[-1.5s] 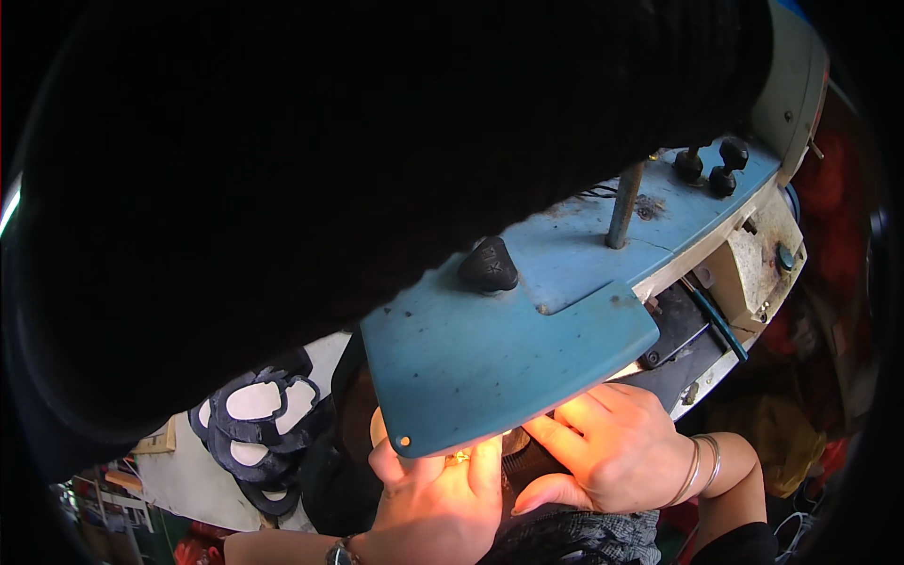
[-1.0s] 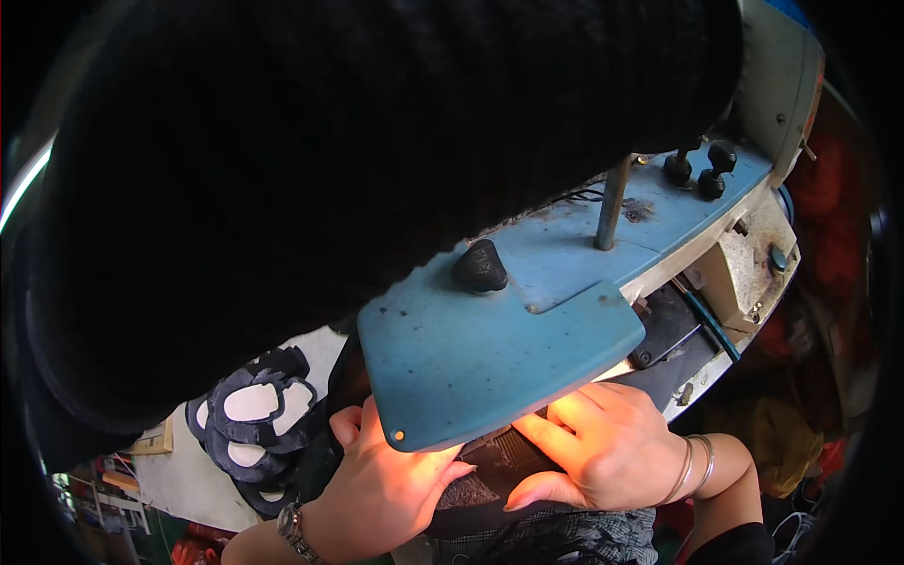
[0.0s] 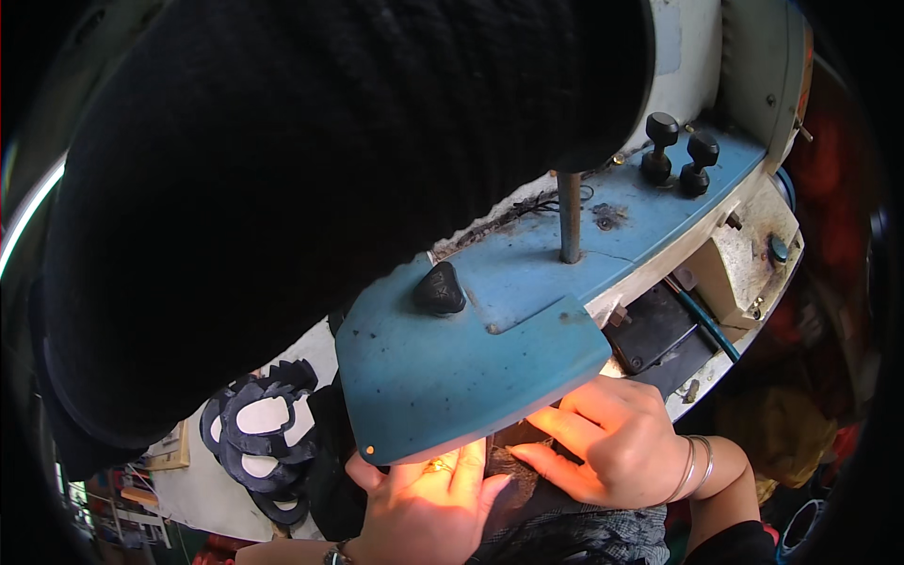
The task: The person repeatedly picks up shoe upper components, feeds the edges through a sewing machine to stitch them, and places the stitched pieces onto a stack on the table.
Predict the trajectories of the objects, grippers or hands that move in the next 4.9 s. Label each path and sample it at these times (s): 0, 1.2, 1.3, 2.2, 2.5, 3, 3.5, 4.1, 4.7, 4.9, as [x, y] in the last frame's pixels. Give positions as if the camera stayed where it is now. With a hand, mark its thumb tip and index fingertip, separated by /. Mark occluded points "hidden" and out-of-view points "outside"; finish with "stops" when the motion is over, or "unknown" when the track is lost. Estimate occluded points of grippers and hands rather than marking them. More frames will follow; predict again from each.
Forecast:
black shoe upper with white lining: [459, 473] [460, 480] [461, 480] [436, 429] [415, 499] [394, 506] [311, 521] [357, 500] stops
black shoe upper with white lining: [299, 421] [299, 421] [299, 421] [299, 421] [299, 421] [299, 421] [299, 421] [299, 421] [314, 412] [280, 428]
left hand: [500, 479]/[484, 427] [496, 484]/[484, 425] [497, 483]/[485, 424] [518, 449]/[477, 398] [484, 531]/[461, 483] outside/[448, 521] outside/[311, 530] [346, 522]/[304, 496] [263, 434]/[264, 430] [232, 426]/[234, 427]
right hand: [526, 453]/[542, 422] [531, 450]/[528, 422] [530, 451]/[527, 423] [531, 421]/[506, 414] [511, 521]/[488, 520] [495, 537]/[455, 485] outside [440, 482]/[437, 450] [442, 525]/[420, 502] [308, 506]/[283, 460]

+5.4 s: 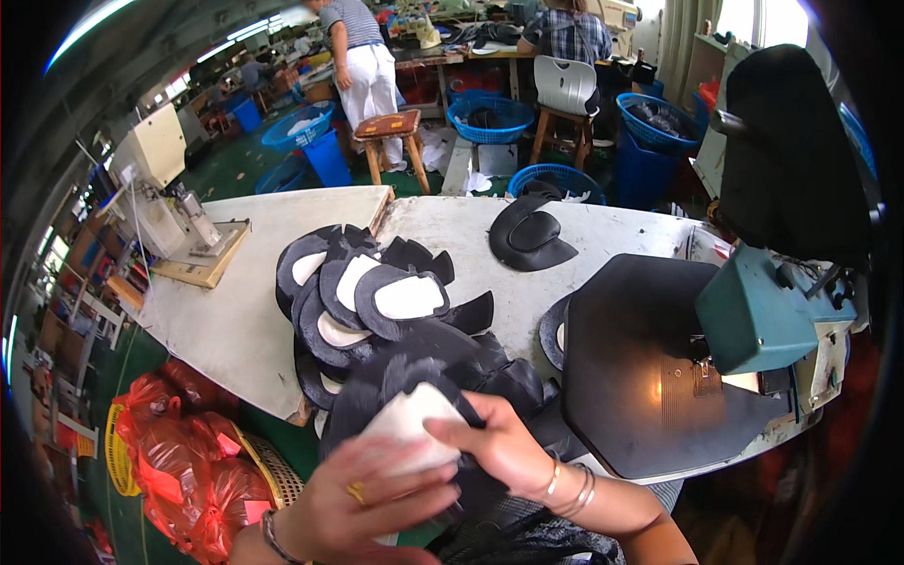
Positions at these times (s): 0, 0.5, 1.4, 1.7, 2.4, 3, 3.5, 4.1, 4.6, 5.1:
black shoe upper with white lining: [412, 424] [547, 544] [640, 430] [643, 426] [635, 413] [626, 405] [643, 404] stops
left hand: [440, 545]/[446, 492] [534, 535]/[535, 503] [652, 380]/[651, 360] [666, 352]/[660, 333] [632, 269]/[671, 290] [643, 294]/[632, 274] [630, 451]/[659, 397] [606, 399]/[636, 391] [620, 380]/[647, 379] [621, 391]/[646, 388]
right hand: [429, 427]/[413, 418] [582, 530]/[577, 502] [691, 436]/[693, 392] [693, 435]/[693, 394] [691, 433]/[687, 391] [682, 443]/[682, 398] [679, 438]/[681, 399] [670, 439]/[687, 399] [668, 456]/[686, 395] [664, 456]/[685, 397]

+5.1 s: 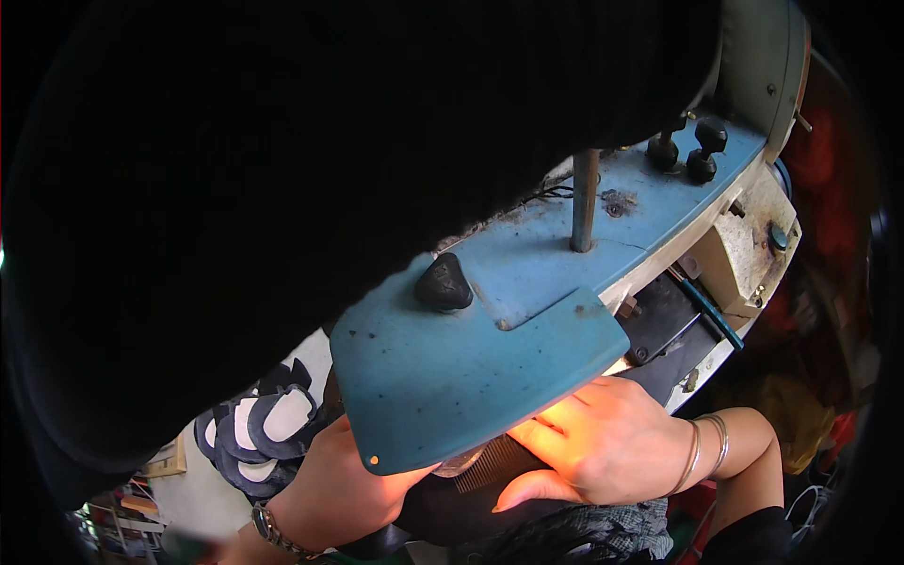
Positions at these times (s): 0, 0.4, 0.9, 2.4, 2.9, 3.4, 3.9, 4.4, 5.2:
black shoe upper with white lining: [445, 466] [449, 466] [422, 458] [436, 474] [466, 472] [456, 466] [428, 455] [422, 492] [428, 474]
left hand: [422, 455]/[456, 436] [449, 464]/[478, 434] [490, 475]/[484, 428] [476, 468]/[468, 421] [519, 476]/[506, 428] [514, 474]/[494, 424] [487, 491]/[472, 452] [484, 538]/[460, 503] outside/[476, 496]
right hand: [505, 504]/[515, 422] [510, 497]/[519, 421] [512, 492]/[510, 418] [516, 470]/[515, 423] [537, 433]/[540, 408] [537, 434]/[526, 414] [514, 472]/[501, 436] [519, 507]/[493, 450] [525, 502]/[475, 467]

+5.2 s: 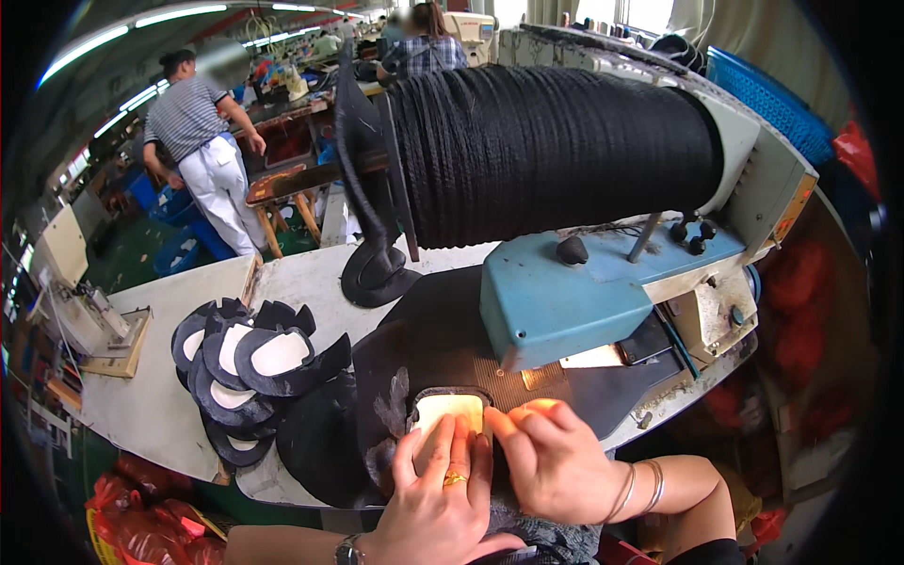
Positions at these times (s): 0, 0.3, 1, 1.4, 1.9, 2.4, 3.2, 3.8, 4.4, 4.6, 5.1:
black shoe upper with white lining: [445, 424] [442, 428] [365, 483] [376, 439] [359, 432] hidden hidden hidden hidden hidden hidden
black shoe upper with white lining: hidden hidden [376, 369] [376, 369] [376, 369] [376, 369] [376, 369] [329, 431] [356, 454] [360, 476] [406, 525]
stack of black shoe uppers: [319, 444] [319, 444] [319, 444] [319, 444] [330, 440] [357, 411] [140, 400] [156, 410] stops
left hand: [514, 535]/[484, 449] [454, 512]/[442, 455] [343, 523]/[323, 499] [295, 457]/[260, 431] [330, 484]/[328, 444] [413, 452]/[334, 426] [109, 425]/[115, 419] [223, 423]/[203, 396] [411, 423]/[411, 404] [407, 479]/[407, 443] [419, 524]/[406, 500]
right hand: [520, 465]/[496, 418] [541, 517]/[536, 479] [424, 467]/[418, 449] [439, 455]/[447, 436] [392, 453]/[390, 409] [409, 457]/[421, 408] [443, 423]/[440, 380] [412, 488]/[399, 450] [441, 463]/[444, 438] [433, 460]/[438, 444] [462, 511]/[451, 511]

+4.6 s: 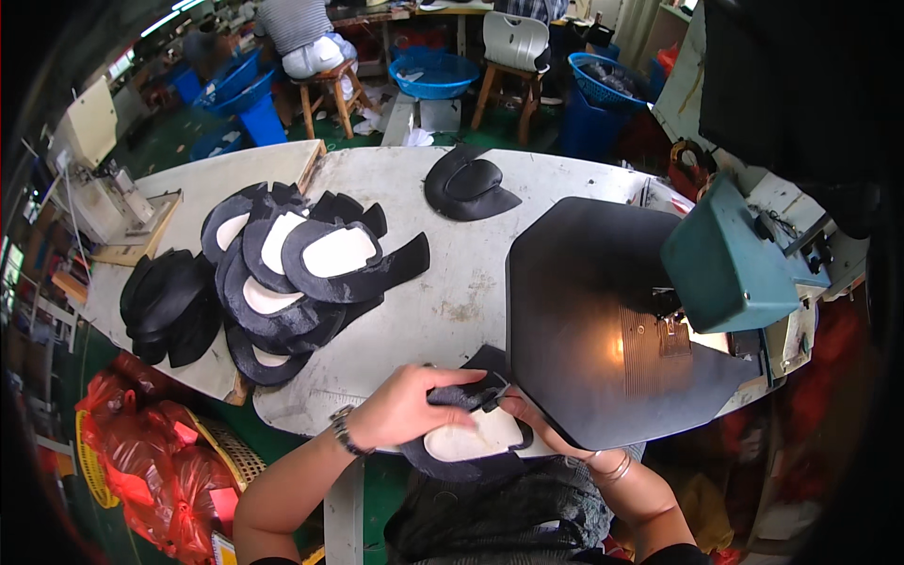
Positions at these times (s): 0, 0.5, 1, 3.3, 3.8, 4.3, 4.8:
black shoe upper with white lining: [470, 435] [568, 518] [721, 401] [737, 340] [726, 337] [717, 342] [703, 347]
left hand: [474, 427]/[480, 383] [493, 490]/[486, 459] [618, 320]/[594, 306] [579, 447]/[621, 359] [556, 362]/[605, 358] [556, 347]/[601, 340] [539, 339]/[592, 342]
right hand: [504, 408]/[512, 390] [542, 478]/[526, 475] [652, 399]/[653, 365] [649, 391]/[652, 355] [649, 412]/[662, 353] [641, 432]/[657, 351] [638, 435]/[651, 351]

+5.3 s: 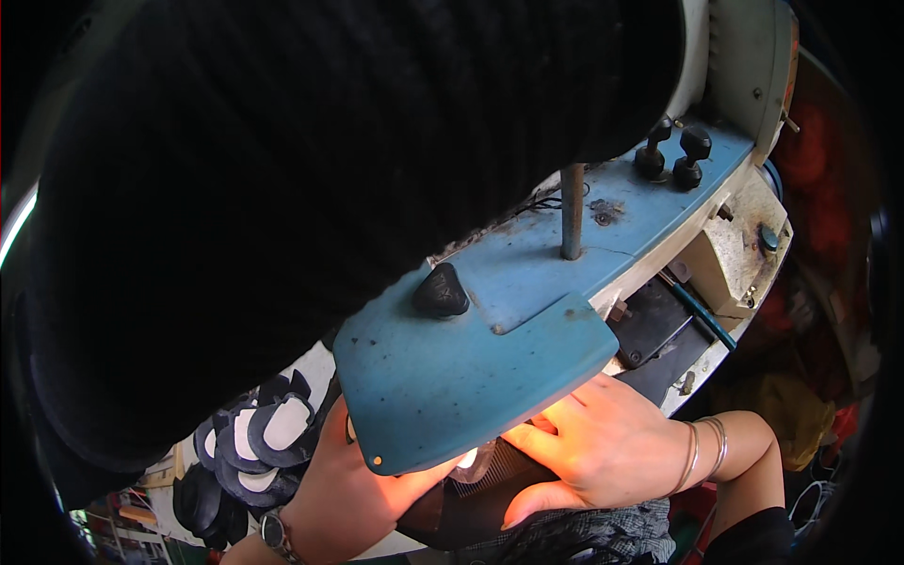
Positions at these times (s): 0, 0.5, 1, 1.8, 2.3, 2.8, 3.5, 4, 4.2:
black shoe upper with white lining: [455, 466] [433, 461] [420, 467] [429, 469] [471, 469] [462, 460] [446, 456] [438, 495] [435, 499]
left hand: [427, 474]/[464, 444] [464, 478]/[476, 442] [481, 485]/[475, 428] [474, 481]/[467, 427] [529, 489]/[504, 433] [523, 482]/[502, 431] [514, 479]/[499, 444] [497, 547]/[472, 507] [512, 562]/[475, 513]
right hand: [507, 513]/[510, 422] [509, 511]/[518, 424] [513, 519]/[512, 426] [520, 481]/[519, 427] [544, 428]/[559, 410] [542, 433]/[534, 412] [548, 449]/[513, 431] [533, 520]/[517, 497] [522, 515]/[497, 466]

